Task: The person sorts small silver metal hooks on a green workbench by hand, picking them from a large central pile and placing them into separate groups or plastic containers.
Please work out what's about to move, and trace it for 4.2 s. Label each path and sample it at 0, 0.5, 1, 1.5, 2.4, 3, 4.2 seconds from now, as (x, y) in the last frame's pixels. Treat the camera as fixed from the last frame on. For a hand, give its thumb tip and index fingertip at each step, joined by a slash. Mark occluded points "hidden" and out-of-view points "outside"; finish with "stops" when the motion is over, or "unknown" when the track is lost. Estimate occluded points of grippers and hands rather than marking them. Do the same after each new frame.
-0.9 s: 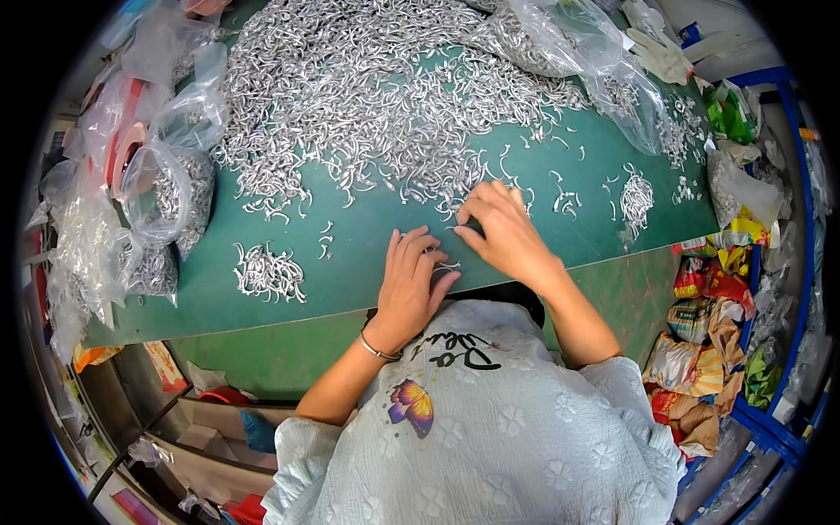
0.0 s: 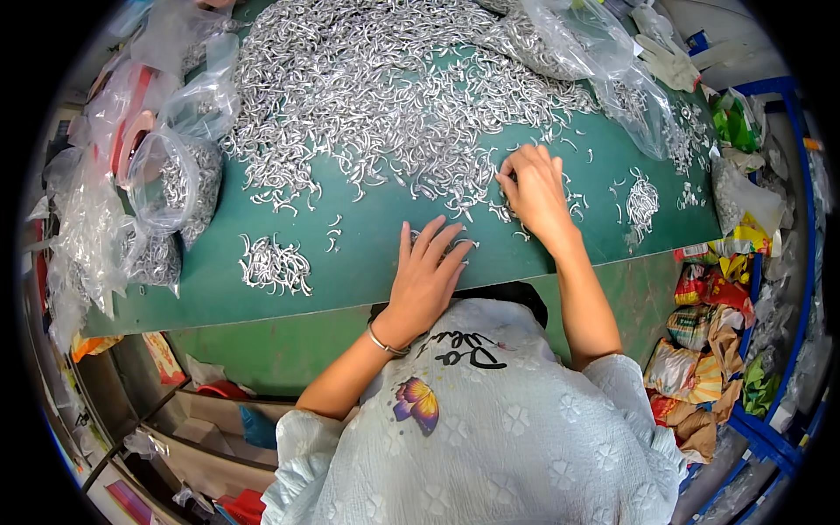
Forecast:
small bunch of silver metal hooks: hidden (437, 251) (433, 250) (410, 259) (402, 259) (315, 260) (302, 261)
left hand: (453, 267)/(465, 241) (412, 269)/(406, 240) (427, 287)/(413, 247) (407, 285)/(403, 261) (392, 285)/(379, 258) (367, 301)/(352, 284) (274, 267)/(251, 253)
right hand: (502, 178)/(509, 175) (477, 237)/(483, 232) (445, 268)/(449, 227) (425, 279)/(407, 241) (423, 278)/(405, 238) (360, 256)/(340, 228) (436, 231)/(423, 196)

